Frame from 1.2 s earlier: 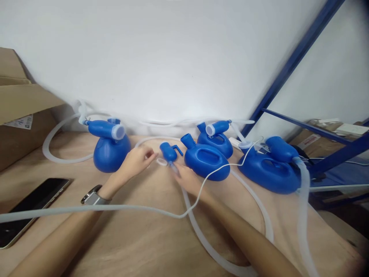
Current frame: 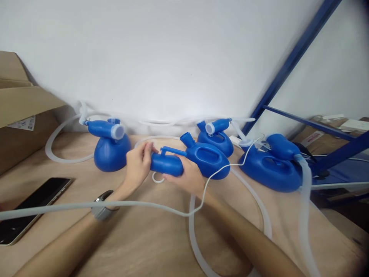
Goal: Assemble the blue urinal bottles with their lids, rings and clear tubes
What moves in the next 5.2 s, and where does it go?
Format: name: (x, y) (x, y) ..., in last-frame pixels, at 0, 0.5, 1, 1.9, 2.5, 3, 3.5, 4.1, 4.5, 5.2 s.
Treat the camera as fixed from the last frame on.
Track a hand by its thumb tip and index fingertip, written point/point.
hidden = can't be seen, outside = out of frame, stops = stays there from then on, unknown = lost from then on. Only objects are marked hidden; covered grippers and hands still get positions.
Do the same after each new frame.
blue urinal bottle: (206, 159) (206, 159) (206, 159) (206, 159) (206, 159) (206, 159) (206, 159) (206, 159) (197, 158) (207, 160)
blue funnel cup with handle: (167, 164) (173, 154) (171, 164) (156, 151) (161, 159) (157, 169) (161, 174) (153, 160) (164, 163) (164, 166)
clear corrugated tube: (197, 252) (197, 252) (197, 252) (198, 250) (201, 249) (199, 253) (200, 253) (226, 243) (171, 171) (171, 171)
clear corrugated tube: (48, 148) (48, 148) (48, 148) (48, 148) (48, 148) (48, 148) (48, 148) (48, 148) (48, 148) (27, 146)
translucent round lid: hidden (157, 148) (150, 180) stops
left hand: (153, 143)/(156, 153) (141, 136)/(137, 137) (156, 152)/(145, 165) (159, 148)/(150, 138) (164, 162)/(157, 144) (159, 162)/(154, 152) (158, 185)/(160, 163) (148, 147)/(146, 149) (166, 169)/(167, 157) (91, 123)/(94, 119)
right hand: (162, 175)/(170, 154) (169, 165)/(176, 146) (171, 173)/(172, 153) (167, 176)/(165, 153) (173, 172)/(168, 151) (177, 188)/(166, 152) (181, 176)/(188, 186) (180, 173)/(176, 167) (196, 147)/(199, 129) (109, 139)/(111, 130)

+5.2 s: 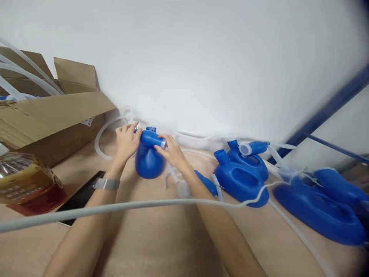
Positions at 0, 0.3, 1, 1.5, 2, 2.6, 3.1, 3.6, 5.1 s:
blue funnel cup with handle: (151, 139) (161, 147) (168, 147) (174, 147) (176, 151) (180, 152) (184, 144) (183, 143) hidden
clear corrugated tube: (97, 142) (94, 146) (104, 144) (97, 164) stops
left hand: (143, 129)/(142, 125) (150, 137)/(149, 141) (154, 140)/(150, 144) (165, 152)/(165, 141) (178, 160)/(170, 146) (178, 164)/(176, 139) (179, 151)/(171, 133) (177, 151)/(168, 131) unknown
right hand: (155, 146)/(157, 138) (170, 147)/(172, 144) (182, 138)/(178, 138) (187, 138)/(184, 142) (185, 137)/(189, 143) (182, 140)/(184, 138) (210, 126)/(203, 136) (180, 155)/(182, 137) (181, 160)/(189, 166)

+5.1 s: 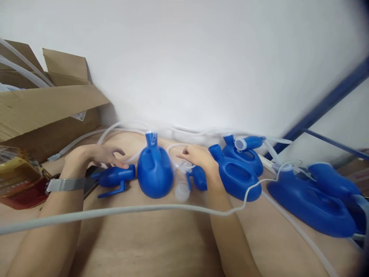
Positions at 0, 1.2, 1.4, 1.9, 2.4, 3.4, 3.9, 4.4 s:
blue urinal bottle: (155, 170) (165, 179) (166, 182) (167, 182) (169, 188) (170, 199) (162, 173) hidden
right hand: (175, 155)/(182, 160) (153, 160)/(155, 140) (151, 165)/(153, 137) (154, 168)/(149, 145) (157, 172)/(149, 152) (156, 172)/(154, 161) unknown

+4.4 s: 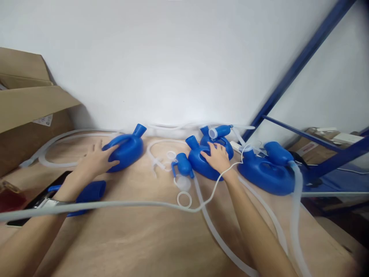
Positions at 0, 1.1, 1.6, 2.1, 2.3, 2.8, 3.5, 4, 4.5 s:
blue urinal bottle: (206, 161) (188, 165) (194, 163) stops
blue funnel cup with handle: (222, 131) (221, 132) (217, 135) (219, 134) (219, 135) (219, 137) (223, 132) (239, 126) (233, 126)
translucent round lid: (213, 133) (213, 133) (208, 134) (203, 134) (198, 138) (208, 186) stops
white plastic ring: hidden hidden hidden (216, 132) (215, 133) (215, 137) (218, 185) (205, 202) (205, 202)
right hand: (202, 151)/(207, 142) (219, 139)/(219, 127) (211, 138)/(215, 128) (215, 136)/(219, 128) (214, 137)/(218, 129) (212, 140)/(215, 131) (219, 135)/(223, 125) (235, 127)/(244, 120) (227, 128)/(237, 121)

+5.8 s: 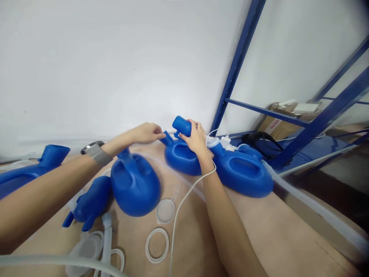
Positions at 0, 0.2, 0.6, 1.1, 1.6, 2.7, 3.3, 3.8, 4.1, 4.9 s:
blue funnel cup with handle: (183, 126) (183, 126) (181, 128) (181, 128) (137, 131) (59, 146) (134, 161) (16, 231) (32, 261) (25, 266)
clear corrugated tube: hidden hidden hidden hidden hidden (165, 125) (182, 78) (151, 151) (145, 145) (123, 153)
small white plastic ring: hidden hidden hidden (121, 166) (114, 225) (114, 225) (114, 225) (114, 225) (114, 225) hidden
translucent connector cap with strap: hidden hidden hidden hidden hidden hidden hidden hidden (199, 140) (212, 140)
left hand: (166, 136)/(162, 139) (166, 132)/(161, 134) (167, 132)/(156, 139) (133, 168)/(115, 173) (132, 150)/(119, 118) (94, 158)/(73, 133) (130, 166)/(130, 161) (36, 231)/(51, 185) (23, 245)/(46, 215) (224, 153)/(223, 145)
right hand: (181, 134)/(186, 120) (180, 134)/(186, 120) (179, 136)/(183, 121) (179, 136)/(184, 120) (144, 146)/(144, 117) (145, 120)/(146, 122) (193, 103)/(200, 129) (161, 122)/(168, 135) (198, 131)/(201, 141) (223, 164)/(228, 155)

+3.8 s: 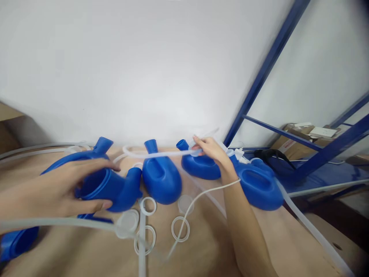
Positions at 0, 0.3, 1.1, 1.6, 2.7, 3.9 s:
blue funnel cup with handle: (108, 190) (102, 218) (111, 219) stops
clear corrugated tube: (179, 152) (173, 146) (155, 150) (155, 150) hidden hidden
translucent connector cap with strap: hidden (219, 149) (230, 151) (220, 152) (197, 210) (239, 217)
left hand: (108, 196)/(116, 166) (91, 206)/(106, 188) (240, 163)/(239, 156) (219, 141)/(220, 140) (203, 229)/(204, 199) unknown
right hand: (192, 130)/(195, 141) (219, 141)/(220, 150) (238, 173)/(242, 166) (237, 176)/(240, 167) (229, 171)/(233, 166) unknown

